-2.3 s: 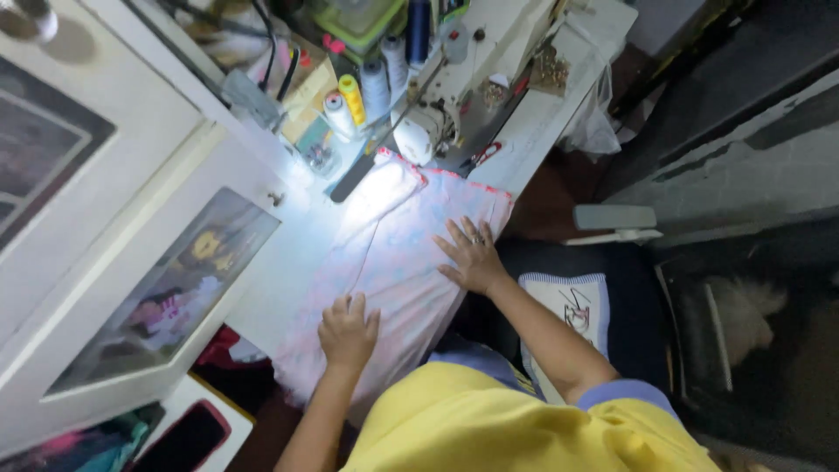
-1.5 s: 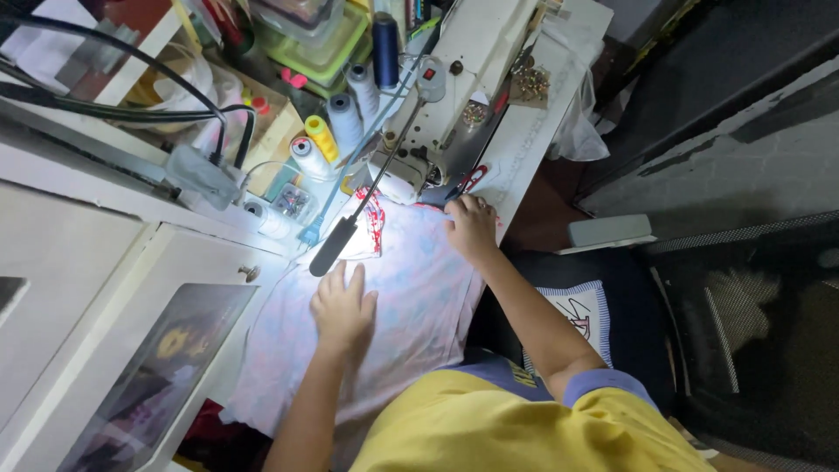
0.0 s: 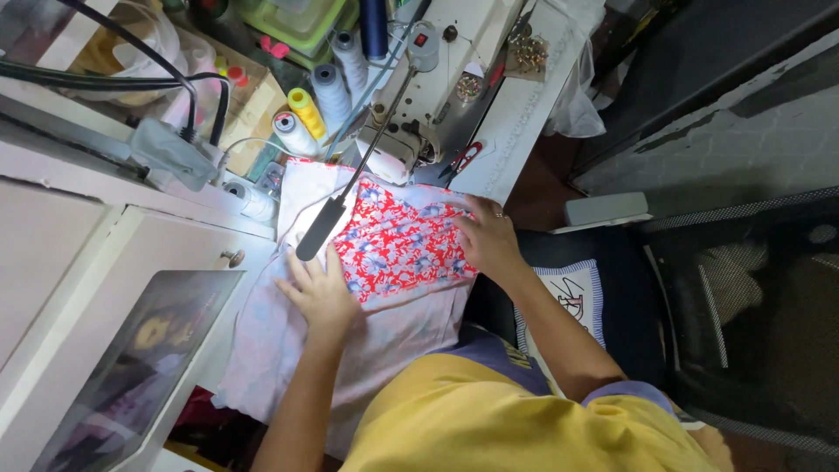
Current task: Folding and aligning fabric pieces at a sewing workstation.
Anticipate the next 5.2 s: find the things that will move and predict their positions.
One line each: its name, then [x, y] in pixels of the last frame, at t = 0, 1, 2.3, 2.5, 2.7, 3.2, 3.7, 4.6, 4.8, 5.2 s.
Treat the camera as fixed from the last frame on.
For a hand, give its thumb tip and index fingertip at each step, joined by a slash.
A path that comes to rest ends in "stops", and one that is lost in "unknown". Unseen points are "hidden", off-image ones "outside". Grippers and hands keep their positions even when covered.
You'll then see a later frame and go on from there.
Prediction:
red floral fabric with pale reverse side: [364, 282] [350, 288] [353, 288] [350, 292] [348, 296] [355, 300] [357, 298] [350, 302] stops
left hand: [337, 282]/[333, 247] [272, 299]/[258, 245] [286, 270]/[282, 268] [283, 272]/[282, 272] [271, 281]/[284, 283] [272, 315]/[294, 306] [273, 307]/[282, 300] [251, 314]/[268, 302] [246, 314]/[248, 300] [235, 304]/[242, 278]
right hand: [463, 231]/[455, 219] [341, 229]/[337, 210] [428, 306]/[420, 271] [393, 302]/[387, 274] [327, 297]/[324, 238] [317, 256]/[316, 236] [320, 271]/[313, 251] [323, 271]/[314, 244] [312, 278]/[296, 244] [319, 299]/[315, 268]

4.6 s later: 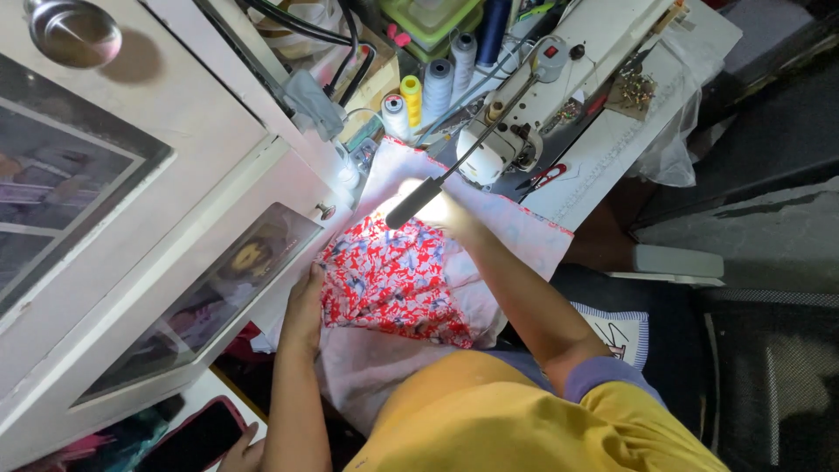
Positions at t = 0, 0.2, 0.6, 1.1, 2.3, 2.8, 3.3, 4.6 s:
red floral fabric with pale reverse side: [409, 279] [410, 280] [409, 280] [408, 281] [412, 272] [419, 280] [432, 279] [425, 282]
left hand: [327, 262]/[339, 258] [321, 262]/[323, 251] [316, 249]/[326, 229] [296, 262]/[296, 257] [363, 268]/[337, 245] [468, 331]/[466, 324] [539, 369]/[555, 332] [361, 310]/[371, 285]
right hand: [392, 245]/[388, 218] [381, 248]/[373, 214] [382, 269]/[381, 242] [384, 229]/[390, 214] [454, 299]/[466, 275] [525, 275]/[526, 262] [537, 216]/[532, 229] [529, 344]/[504, 340]

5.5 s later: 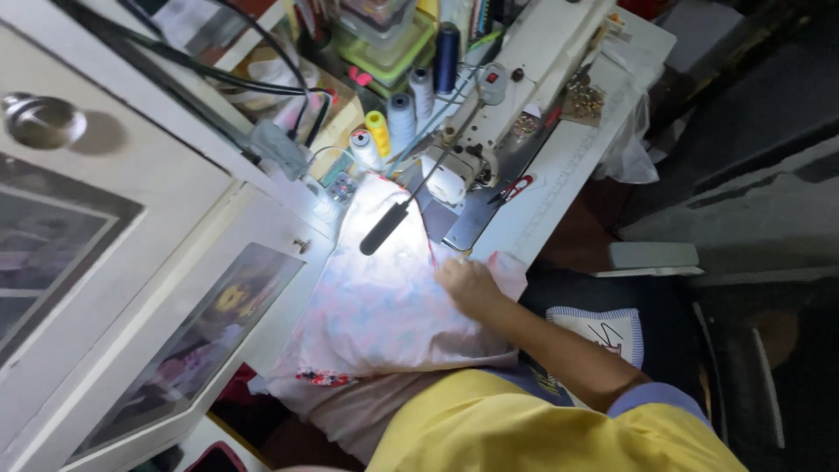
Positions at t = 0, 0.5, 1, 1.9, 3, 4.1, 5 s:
red floral fabric with pale reverse side: [391, 315] [385, 329] [387, 332] [389, 342] [377, 354] [376, 354] [366, 366]
right hand: [444, 287]/[439, 276] [438, 271]/[438, 263] [381, 277]/[370, 268] [366, 293]/[358, 282] [378, 287]/[380, 276] [369, 289]/[365, 281] [355, 295]/[341, 289]

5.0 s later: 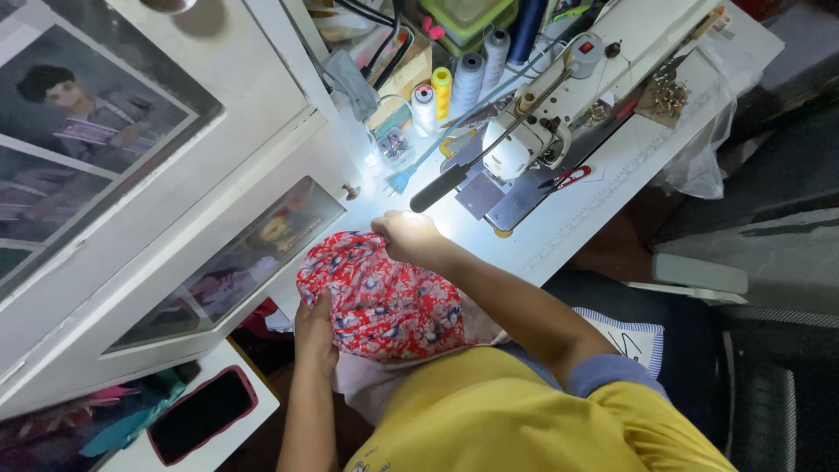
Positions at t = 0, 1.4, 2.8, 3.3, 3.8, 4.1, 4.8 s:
red floral fabric with pale reverse side: [389, 317] [388, 311] [386, 301] [410, 291] [427, 292] [422, 288] [409, 283]
left hand: [329, 289]/[326, 280] [291, 284]/[307, 288] [298, 278]/[295, 288] [450, 339]/[451, 304] [500, 311]/[493, 310] [491, 324]/[496, 305] [461, 299]/[438, 263]
right hand: [390, 248]/[377, 239] [377, 235]/[380, 240] [447, 313]/[464, 291] [530, 233]/[529, 228] [555, 247]/[539, 242] [542, 230]/[524, 227] [531, 220]/[525, 205]

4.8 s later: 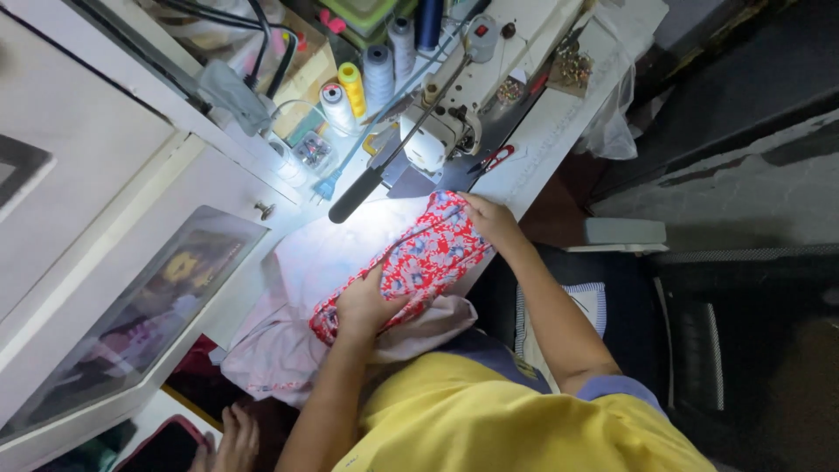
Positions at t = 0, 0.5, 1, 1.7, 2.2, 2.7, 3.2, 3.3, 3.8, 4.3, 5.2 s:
red floral fabric with pale reverse side: [354, 288] [344, 277] [344, 282] [347, 293] [343, 288] [355, 264] [371, 272] [372, 273] [371, 273] [371, 275] [370, 284]
left hand: [410, 295]/[381, 262] [394, 278]/[362, 249] [379, 281]/[375, 282] [398, 300]/[373, 283] [390, 284]/[369, 271] [372, 244]/[357, 244] [411, 272]/[385, 230] [414, 259]/[387, 232] [390, 255]/[392, 234] [415, 300]/[401, 260] [398, 302]/[379, 263]
right hand: [464, 205]/[457, 190] [455, 191]/[452, 169] [454, 215]/[448, 204] [438, 290]/[431, 260] [401, 330]/[387, 312] [451, 238]/[450, 238] [480, 279]/[481, 284] [481, 277]/[482, 282] [483, 285]/[474, 277] [478, 293]/[471, 287] [433, 296]/[431, 256]

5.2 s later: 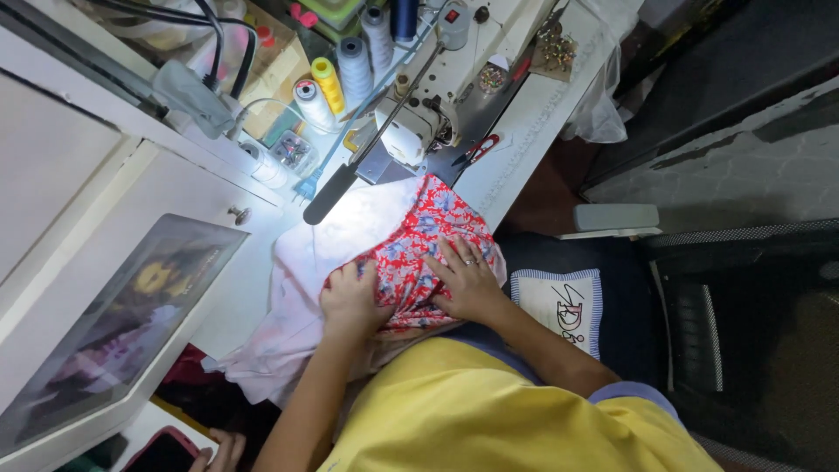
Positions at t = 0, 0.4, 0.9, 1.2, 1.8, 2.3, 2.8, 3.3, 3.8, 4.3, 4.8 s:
left hand: [394, 306]/[373, 266] [379, 278]/[344, 260] [376, 258]/[364, 236] [359, 242]/[353, 249] [335, 244]/[336, 235] [346, 267]/[334, 201] [304, 244]/[319, 206] [305, 202]/[323, 167] [317, 206]/[330, 190] [361, 260]/[354, 239] [367, 291]/[353, 246]
right hand: [429, 298]/[425, 257] [447, 286]/[448, 254] [411, 260]/[419, 259] [436, 245]/[442, 247] [436, 258]/[440, 260] [426, 239]/[432, 218] [463, 184]/[461, 185] [477, 175]/[475, 175] [438, 205]/[435, 190] [400, 284]/[397, 274] [405, 259]/[406, 253]

